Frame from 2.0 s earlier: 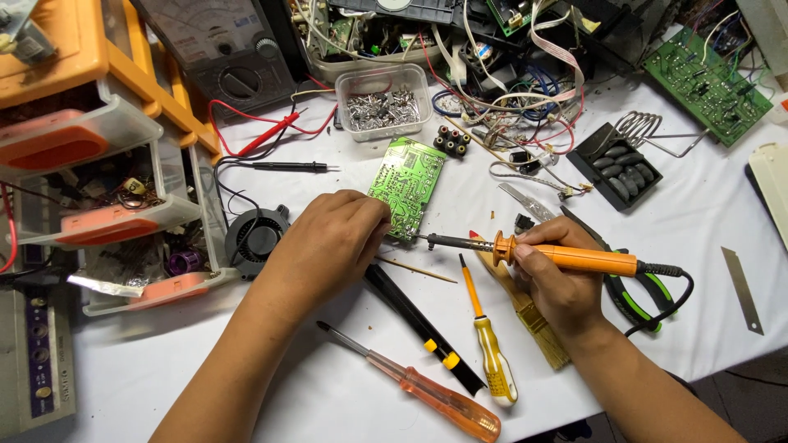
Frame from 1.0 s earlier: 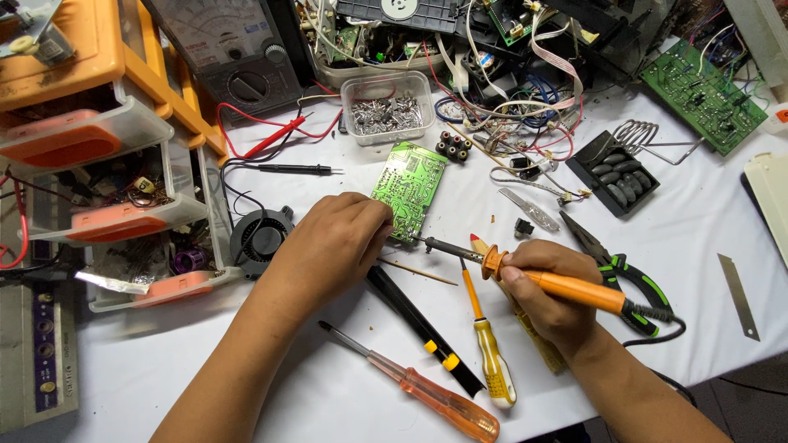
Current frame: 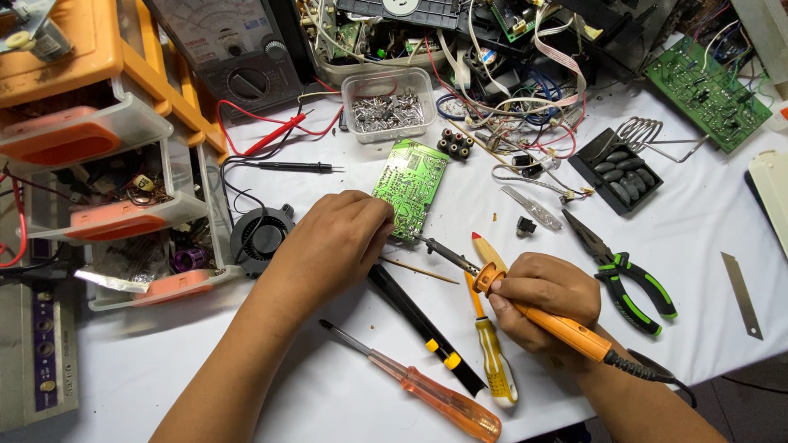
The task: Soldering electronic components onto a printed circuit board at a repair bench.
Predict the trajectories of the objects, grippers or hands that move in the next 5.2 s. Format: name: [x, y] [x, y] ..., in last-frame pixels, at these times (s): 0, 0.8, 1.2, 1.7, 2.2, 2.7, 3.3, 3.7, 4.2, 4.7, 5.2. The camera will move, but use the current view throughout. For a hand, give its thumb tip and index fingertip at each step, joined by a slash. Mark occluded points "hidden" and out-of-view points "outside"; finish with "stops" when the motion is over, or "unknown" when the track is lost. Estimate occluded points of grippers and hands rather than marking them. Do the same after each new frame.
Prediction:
orange soldering iron: [520, 305] [514, 311] [512, 314] [515, 314] [524, 306] [524, 288] [531, 281] [546, 276] [647, 212] [755, 176] outside
left hand: [385, 226]/[386, 222] [388, 226]/[379, 228] [387, 227]/[378, 226] [387, 225]/[379, 227] [386, 225]/[385, 222] [384, 226]/[383, 223] [384, 226]/[383, 223] [383, 225]/[384, 221] [342, 223]/[364, 200] [337, 222]/[360, 182] [334, 220]/[355, 182]
right hand: [492, 289]/[488, 289] [493, 297]/[488, 293] [494, 297]/[487, 296] [494, 297]/[489, 296] [496, 292]/[494, 292] [502, 277]/[499, 279] [507, 272]/[507, 272] [525, 265]/[527, 265] [627, 201]/[633, 196] unknown

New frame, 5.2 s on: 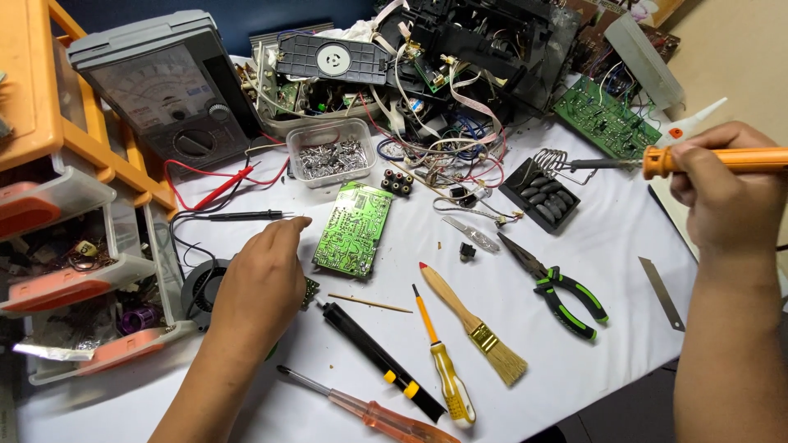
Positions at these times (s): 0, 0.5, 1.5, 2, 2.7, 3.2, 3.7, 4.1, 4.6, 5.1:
orange soldering iron: [702, 160] [649, 176] [638, 180] stops
small green circuit board with brown component side: [352, 230] [352, 230] [344, 243] [365, 199] [389, 213] [404, 240] [403, 246] [404, 244] [401, 244] [397, 237]
left hand: [285, 263]/[304, 225] [293, 255]/[303, 227] [281, 252]/[296, 229] [282, 255]/[293, 231] [289, 254]/[293, 232] [293, 253]/[296, 232] [297, 258]/[298, 237] [296, 260]/[298, 235] [296, 259]/[297, 240] [294, 253]/[302, 232]
right hand: [683, 143]/[689, 155] [629, 165]/[632, 162] [372, 218]/[324, 216] [387, 249]/[360, 177] [399, 259]/[389, 208] [403, 281]/[409, 197] [406, 288]/[412, 210] [408, 286]/[412, 210] [407, 286]/[411, 211] [398, 272]/[411, 200]

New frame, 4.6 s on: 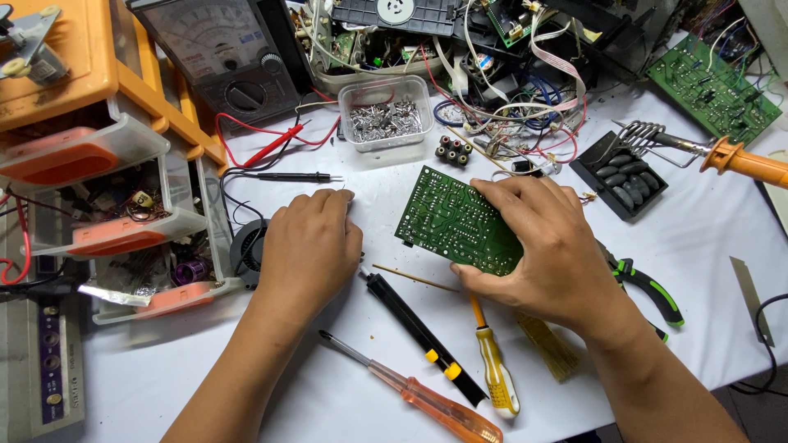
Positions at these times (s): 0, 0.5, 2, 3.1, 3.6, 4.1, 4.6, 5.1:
small green circuit board with brown component side: [459, 221] [454, 213] [411, 197] [378, 165] [402, 181] [404, 192] [410, 203] [409, 199]
small black jack connector: hidden hidden hidden [484, 177] [477, 184] [470, 186] [479, 189] [469, 198]
left hand: [341, 227]/[343, 206] [341, 220]/[349, 198] [408, 229]/[405, 118] [413, 218]/[357, 104] [428, 237]/[372, 112] [423, 240]/[384, 125] [426, 252]/[388, 169] [428, 247]/[402, 150]
right hand: [460, 267]/[474, 185] [451, 251]/[475, 172] [410, 229]/[361, 127] [495, 190]/[490, 167] [486, 194]/[484, 177] [487, 197]/[468, 174] [493, 207]/[486, 178] [482, 213]/[472, 185]

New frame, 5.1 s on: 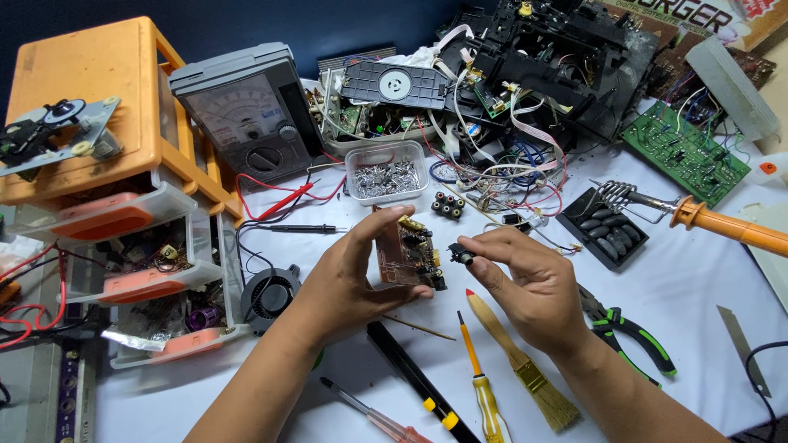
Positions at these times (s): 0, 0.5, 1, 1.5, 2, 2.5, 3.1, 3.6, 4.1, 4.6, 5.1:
small green circuit board with brown component side: [408, 253] [414, 262] stops
small black jack connector: [461, 253] [422, 287] [415, 293] [414, 297] [414, 299] [418, 299] [418, 297] [418, 297] [439, 279] [421, 289] [418, 293]
left hand: [426, 297]/[401, 212] [425, 300]/[414, 236] [422, 300]/[417, 242] [423, 301]/[418, 243] [418, 302]/[417, 247] [428, 305]/[424, 237] [426, 299]/[427, 236] [427, 299]/[427, 234] [436, 312]/[420, 223] [434, 312]/[418, 243] [426, 309]/[420, 244]
right hand: [473, 266]/[464, 241] [432, 300]/[427, 275] [427, 303]/[422, 281] [424, 306]/[417, 283] [425, 307]/[417, 287] [428, 306]/[422, 286] [428, 305]/[422, 285] [428, 306]/[422, 285] [451, 283]/[433, 266] [433, 299]/[427, 273] [429, 305]/[423, 279]

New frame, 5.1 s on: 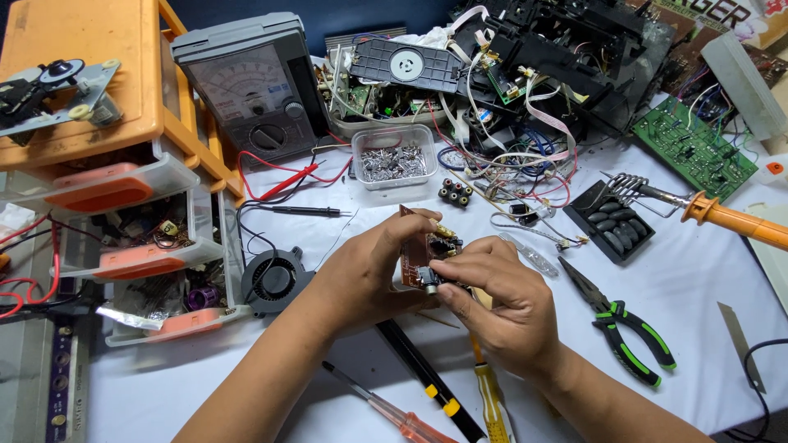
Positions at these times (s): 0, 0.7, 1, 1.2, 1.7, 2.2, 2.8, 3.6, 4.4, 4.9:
small green circuit board with brown component side: [426, 251] [424, 252] [425, 253] [424, 253] [427, 255] [431, 254] [430, 254] [429, 259] [431, 254] [417, 237]
small black jack connector: [428, 278] [426, 278] [425, 280] [425, 279] [428, 284] [427, 287] [425, 287] [427, 291] [432, 266] [435, 251]
left hand: [434, 295]/[433, 229] [439, 298]/[439, 226] [438, 298]/[440, 216] [438, 299]/[438, 212] [442, 300]/[439, 210] [435, 300]/[441, 217] [431, 297]/[444, 221] [429, 301]/[447, 223] [442, 283]/[420, 200] [440, 268]/[392, 184]
right hand: [440, 291]/[435, 264] [439, 291]/[434, 265] [438, 292]/[432, 271] [437, 291]/[432, 271] [441, 295]/[435, 273] [439, 299]/[435, 276] [437, 299]/[431, 278] [441, 295]/[432, 281] [434, 295]/[448, 241] [459, 280]/[464, 225]

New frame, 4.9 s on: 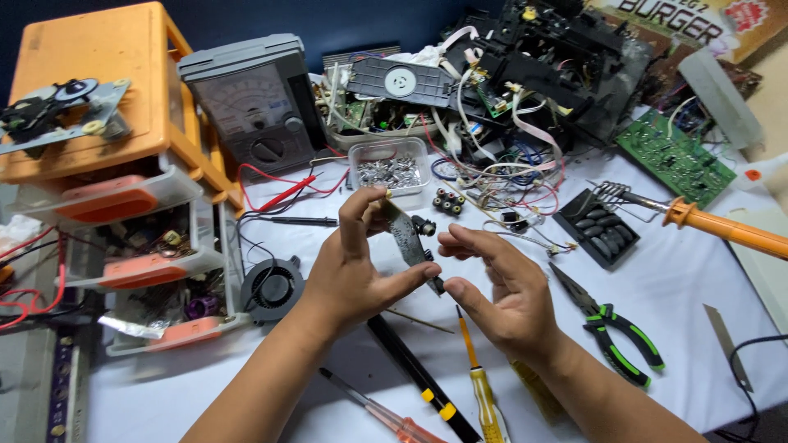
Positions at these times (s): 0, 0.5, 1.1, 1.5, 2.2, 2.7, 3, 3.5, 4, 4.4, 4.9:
small green circuit board with brown component side: [410, 242] [422, 238] [422, 238] [422, 237] [422, 236] [421, 235] [421, 239] [414, 242] [409, 251] [390, 254] [390, 254]
small black jack connector: [427, 256] [460, 237] [460, 240] [460, 240] [458, 244] hidden hidden hidden hidden hidden hidden
left hand: [433, 272]/[386, 192] [436, 275]/[422, 193] [435, 278]/[423, 195] [436, 277]/[423, 196] [429, 279]/[426, 197] [418, 267]/[417, 197] [419, 272]/[418, 205] [410, 272]/[414, 209] [406, 275]/[412, 220] [362, 226]/[369, 192] [335, 267]/[337, 241]
right hand: [450, 283]/[454, 230] [471, 248]/[459, 229] [469, 247]/[459, 230] [469, 248]/[459, 232] [468, 253]/[462, 236] [476, 231]/[454, 227] [457, 245]/[446, 229] [444, 252]/[439, 229] [439, 259]/[437, 225] [441, 259]/[434, 226] [537, 252]/[527, 231]

